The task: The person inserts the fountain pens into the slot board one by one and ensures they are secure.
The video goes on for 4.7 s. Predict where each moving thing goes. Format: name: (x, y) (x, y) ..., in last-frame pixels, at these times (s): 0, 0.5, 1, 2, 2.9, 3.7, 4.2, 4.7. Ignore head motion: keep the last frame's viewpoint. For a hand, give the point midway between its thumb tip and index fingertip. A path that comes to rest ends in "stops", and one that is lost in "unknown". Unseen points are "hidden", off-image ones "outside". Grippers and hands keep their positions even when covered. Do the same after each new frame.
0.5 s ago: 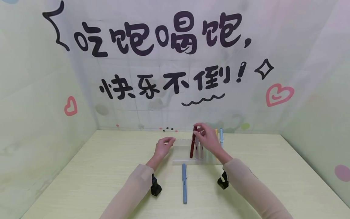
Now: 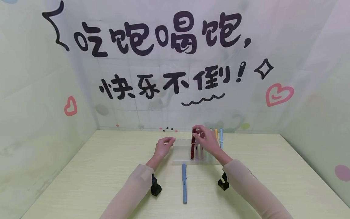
slate blue fountain pen: (185, 183) (185, 183) (185, 183) (185, 183) (185, 183) (187, 186) (191, 187) (194, 185)
right hand: (188, 131) (187, 132) (187, 132) (186, 130) (183, 160) (177, 171) (177, 171) (178, 168)

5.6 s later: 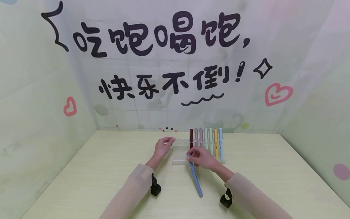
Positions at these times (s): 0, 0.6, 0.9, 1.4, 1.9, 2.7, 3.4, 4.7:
slate blue fountain pen: (195, 175) (194, 164) (194, 157) (192, 146) (189, 140) (187, 144) stops
right hand: (182, 157) (185, 145) (186, 139) (186, 130) (185, 126) (182, 131) stops

